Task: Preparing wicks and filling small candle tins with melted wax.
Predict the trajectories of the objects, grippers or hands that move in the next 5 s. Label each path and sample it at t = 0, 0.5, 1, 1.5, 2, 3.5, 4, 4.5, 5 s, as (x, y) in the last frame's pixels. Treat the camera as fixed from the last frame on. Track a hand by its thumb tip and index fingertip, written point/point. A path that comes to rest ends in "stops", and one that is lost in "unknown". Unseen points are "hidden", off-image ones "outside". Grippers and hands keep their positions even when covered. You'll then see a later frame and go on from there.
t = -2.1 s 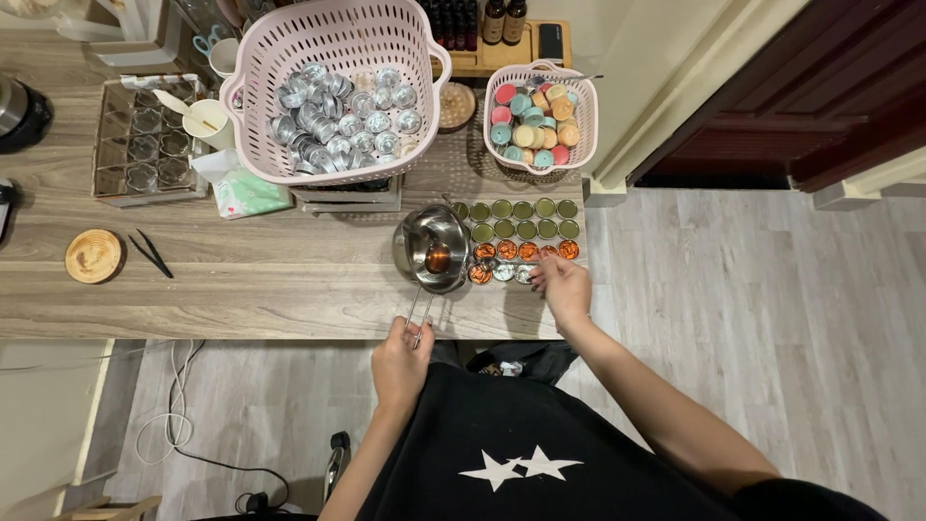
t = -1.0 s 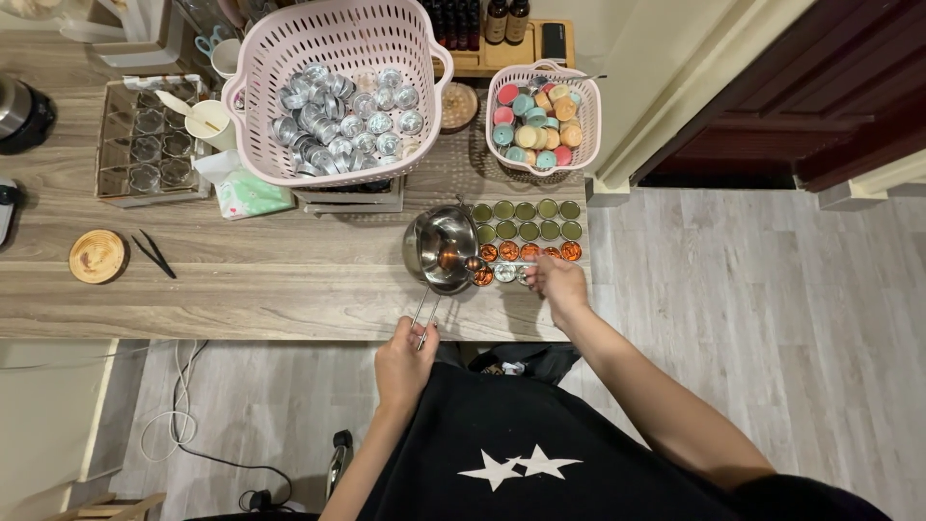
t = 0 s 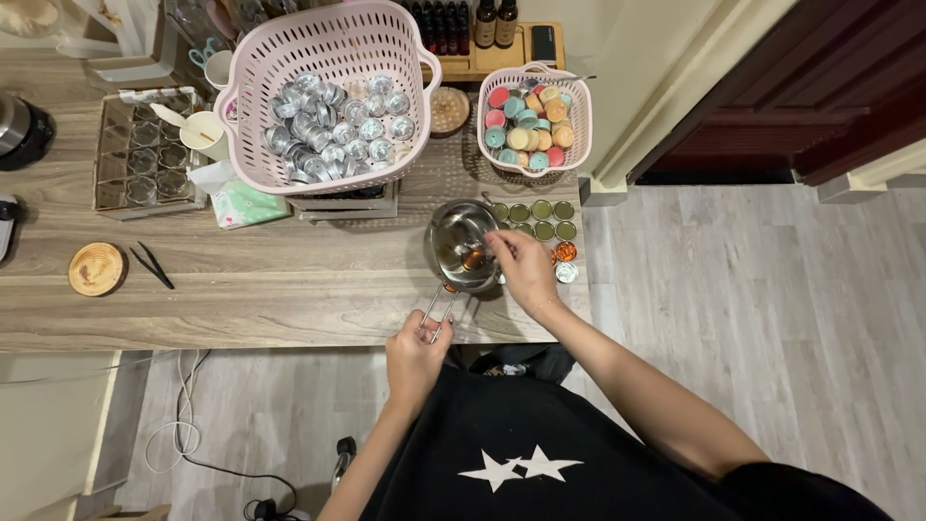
small metal spoon: (480, 249) (512, 247) (518, 260) (530, 266) (504, 245) (507, 248) (516, 259) (533, 255) (506, 252)
right hand: (491, 240)/(490, 236) (535, 235)/(523, 235) (551, 248)/(538, 255) (558, 257)/(546, 261) (531, 231)/(518, 233) (533, 234)/(521, 235) (551, 252)/(539, 254) (565, 250)/(551, 251) (536, 239)/(523, 243)

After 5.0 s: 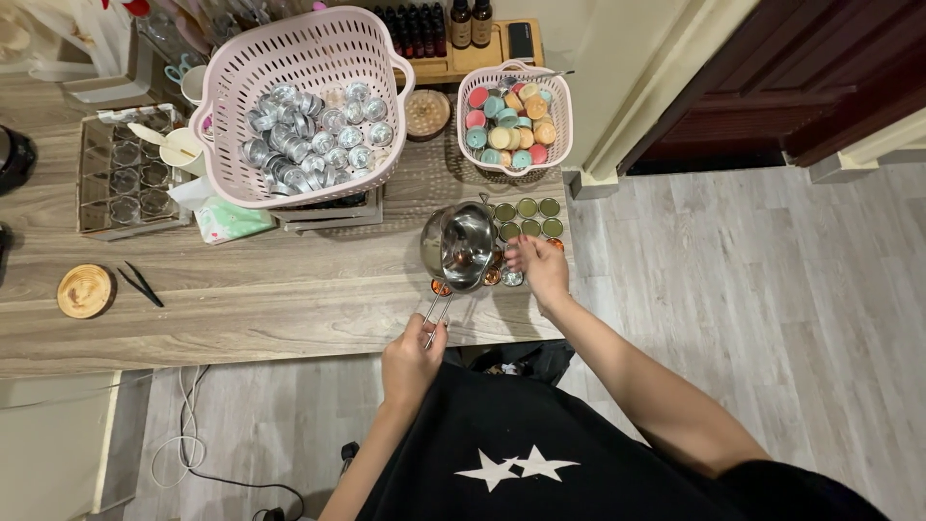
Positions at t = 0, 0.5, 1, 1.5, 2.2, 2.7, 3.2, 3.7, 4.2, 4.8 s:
small metal spoon: (493, 253) (512, 261) (514, 250) (498, 264) (516, 265) (498, 251) (510, 263) (514, 260) (498, 252) (490, 270)
right hand: (523, 239)/(510, 244) (547, 249)/(533, 255) (541, 240)/(529, 239) (532, 255)/(518, 260) (538, 264)/(529, 261) (527, 234)/(514, 235) (544, 252)/(531, 257) (538, 254)/(528, 253) (527, 235)/(513, 238) (522, 261)/(509, 266)

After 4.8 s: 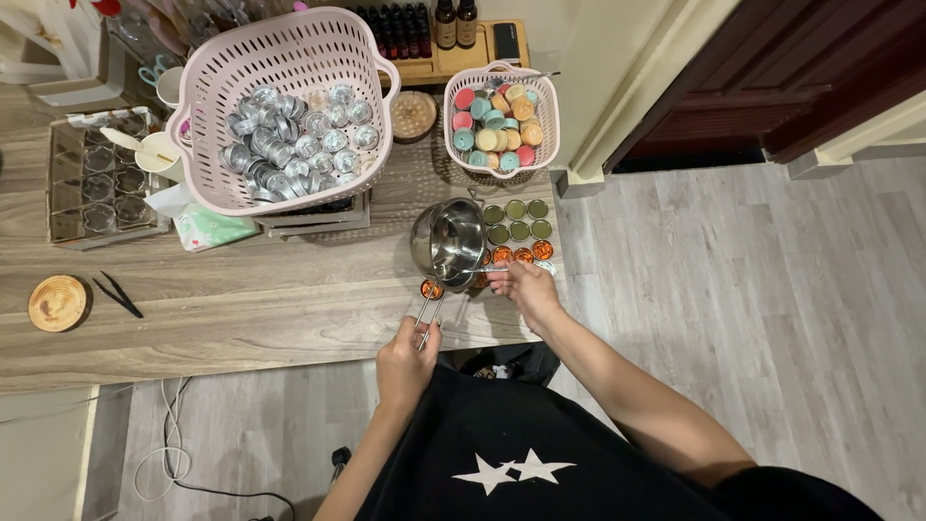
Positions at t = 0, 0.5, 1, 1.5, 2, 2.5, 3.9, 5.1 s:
steel melting pot with wire handle: (449, 243) (429, 244) (438, 248) (451, 245) (402, 256) (315, 299) (135, 317) (157, 312)
small metal spoon: (479, 271) (505, 271) (485, 253) (483, 276) (494, 267) (466, 269) (89, 251) (101, 227)
left hand: (434, 324)/(421, 334) (420, 324)/(408, 337) (427, 327)/(415, 336) (432, 329)/(419, 334) (405, 339)/(399, 356) (322, 385)/(327, 399) (63, 396)/(85, 413) (129, 382)/(136, 384)
right hand: (511, 260)/(498, 266) (530, 273)/(520, 270) (512, 255)/(501, 249) (510, 268)/(498, 273) (513, 279)/(507, 269) (510, 276)/(496, 277) (145, 249)/(150, 245) (131, 230)/(147, 229)

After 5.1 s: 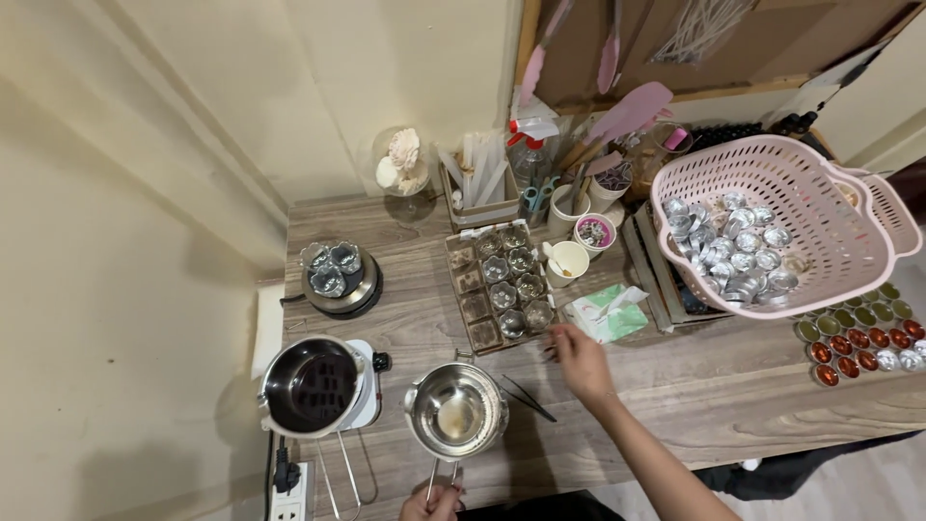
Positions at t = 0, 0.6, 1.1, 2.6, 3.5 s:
steel melting pot with wire handle: (456, 410) (449, 380) (462, 365) (484, 360) (482, 351)
white paper tissue: (625, 300) (650, 291) (681, 285) (544, 376) (590, 352)
left hand: (453, 490)/(458, 492) (467, 466)/(473, 467) (481, 456)/(487, 464) (494, 460)/(496, 463) (499, 449)/(510, 464)
right hand: (558, 333)/(550, 330) (634, 299)/(631, 288) (654, 290)/(654, 288) (539, 345)/(533, 347) (588, 322)/(587, 325)

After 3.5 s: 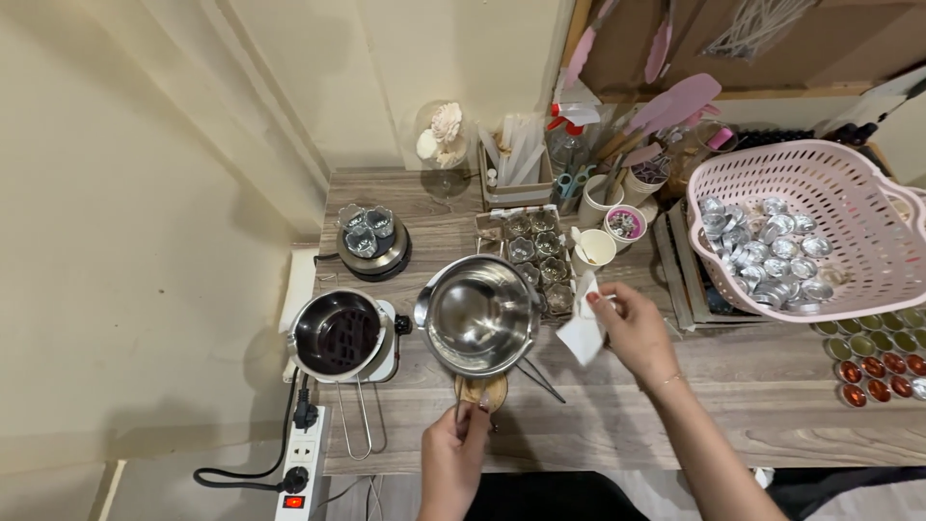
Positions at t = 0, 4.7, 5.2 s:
steel melting pot with wire handle: (479, 316) (443, 371) (443, 371)
small flower-shaped glass cup: (379, 221) (371, 224) (466, 230)
right hand: (586, 304)/(586, 308) (365, 238)/(372, 223) (450, 232)/(466, 221)

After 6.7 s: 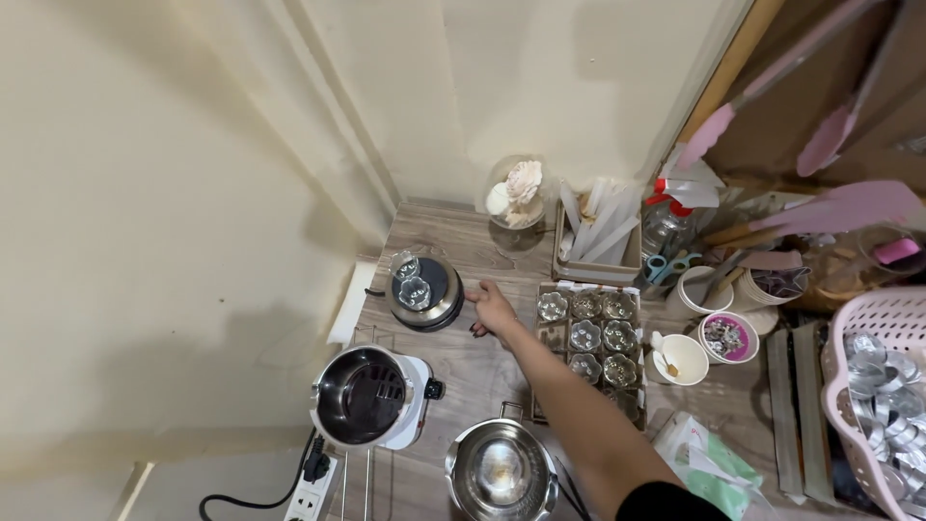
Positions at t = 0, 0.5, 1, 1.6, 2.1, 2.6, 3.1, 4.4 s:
white paper tissue: hidden hidden (458, 473) (475, 307) (436, 280) hidden hidden (425, 246)
small flower-shaped glass cup: (415, 294) (415, 294) (415, 294) (415, 294) (415, 301) (426, 305) (546, 311) hidden
right hand: (484, 307)/(481, 281) (473, 307)/(469, 283) (465, 420)/(455, 412) (478, 311)/(477, 309) (438, 286)/(447, 276) (444, 288)/(458, 274) (561, 298)/(583, 287) (431, 255)/(445, 248)

